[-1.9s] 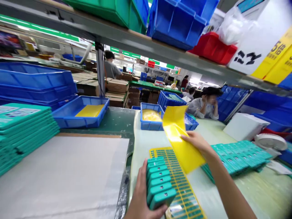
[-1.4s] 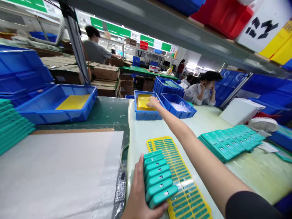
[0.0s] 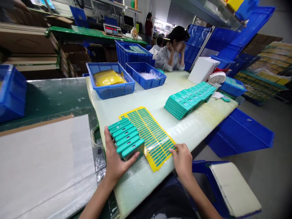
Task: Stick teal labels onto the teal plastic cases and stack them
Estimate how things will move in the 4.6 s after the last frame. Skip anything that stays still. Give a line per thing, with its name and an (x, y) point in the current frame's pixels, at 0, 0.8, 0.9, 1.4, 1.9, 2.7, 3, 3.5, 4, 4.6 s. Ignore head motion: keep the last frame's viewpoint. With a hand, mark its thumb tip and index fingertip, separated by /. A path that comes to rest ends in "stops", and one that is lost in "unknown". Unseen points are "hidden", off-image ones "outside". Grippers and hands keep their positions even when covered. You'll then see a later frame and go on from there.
teal label strip: hidden (137, 130) (118, 128) (112, 134) (113, 134) hidden hidden hidden hidden hidden
teal label strip: hidden hidden hidden hidden hidden (140, 125) (133, 116) (117, 141) (119, 140) (125, 137)
left hand: (139, 150)/(105, 127) (141, 154)/(105, 132) (142, 154)/(104, 132) (142, 156)/(106, 133) (142, 155)/(107, 132) (140, 157)/(108, 132) stops
right hand: (172, 149)/(171, 148) (139, 129)/(145, 130) (124, 124)/(129, 125) (115, 128)/(121, 131) (116, 129)/(120, 132) (132, 119)/(134, 120) (134, 114)/(136, 113) (121, 136)/(123, 135) (126, 135)/(122, 136) (119, 128)/(120, 125)

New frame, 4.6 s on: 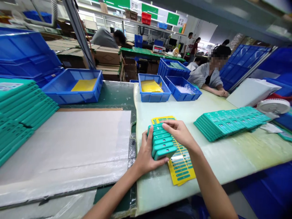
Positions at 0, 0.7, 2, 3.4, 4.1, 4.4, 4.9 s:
teal label strip: hidden (192, 163) (179, 139) hidden hidden hidden hidden
teal label strip: hidden hidden hidden (181, 129) (162, 147) (161, 147) (164, 146)
right hand: (161, 127)/(158, 125) (198, 165)/(195, 161) (183, 135)/(188, 139) (189, 129)/(191, 128) (168, 142)/(167, 141) (166, 143)/(166, 142) (169, 132)/(169, 129)

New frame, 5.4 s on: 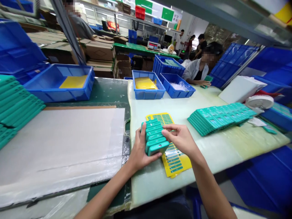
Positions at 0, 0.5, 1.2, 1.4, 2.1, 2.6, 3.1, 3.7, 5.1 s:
teal label strip: hidden hidden (175, 169) (175, 166) (157, 149) (156, 152) (156, 151) (160, 149) (160, 150)
left hand: (162, 153)/(144, 122) (164, 156)/(144, 123) (162, 157)/(142, 123) (163, 158)/(142, 124) (162, 163)/(141, 125) (165, 160)/(143, 125) stops
right hand: (162, 127)/(163, 127) (182, 167)/(183, 165) (182, 167)/(179, 168) (182, 169)/(181, 174) (159, 146)/(162, 137) (160, 147)/(161, 138) (160, 146)/(159, 138) (162, 138)/(169, 137) (158, 137)/(162, 142)

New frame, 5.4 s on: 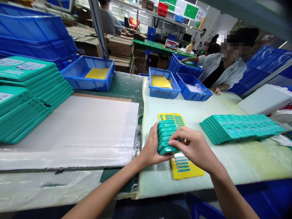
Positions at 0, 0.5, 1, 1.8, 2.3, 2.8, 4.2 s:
right hand: (171, 140)/(173, 144) (169, 134)/(171, 138) (168, 133)/(168, 137) (166, 137)/(167, 142) (165, 133)/(166, 136) (167, 125)/(168, 129) (168, 125)/(168, 127)

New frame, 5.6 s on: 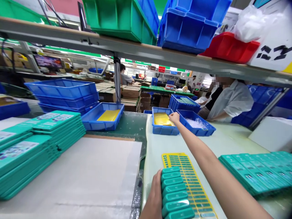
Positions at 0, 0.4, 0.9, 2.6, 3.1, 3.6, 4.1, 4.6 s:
stack of teal plastic cases: (175, 193) (175, 192) hidden (227, 179) hidden hidden hidden hidden
stack of teal plastic cases: (24, 155) (24, 155) (24, 155) (24, 155) (24, 155) (24, 155) (19, 176) (37, 182)
left hand: (174, 216)/(157, 170) (175, 210)/(158, 171) unknown
right hand: (165, 114)/(168, 117) (166, 115)/(168, 116) (185, 195)/(168, 163) unknown

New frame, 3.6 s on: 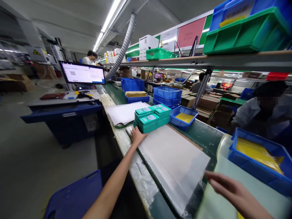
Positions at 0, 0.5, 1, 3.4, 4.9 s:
stack of teal plastic cases: (148, 122) (148, 124) (154, 130) outside outside
left hand: (145, 133)/(138, 129) (146, 135)/(140, 130) (142, 141)/(145, 133) outside/(228, 208) outside/(238, 192)

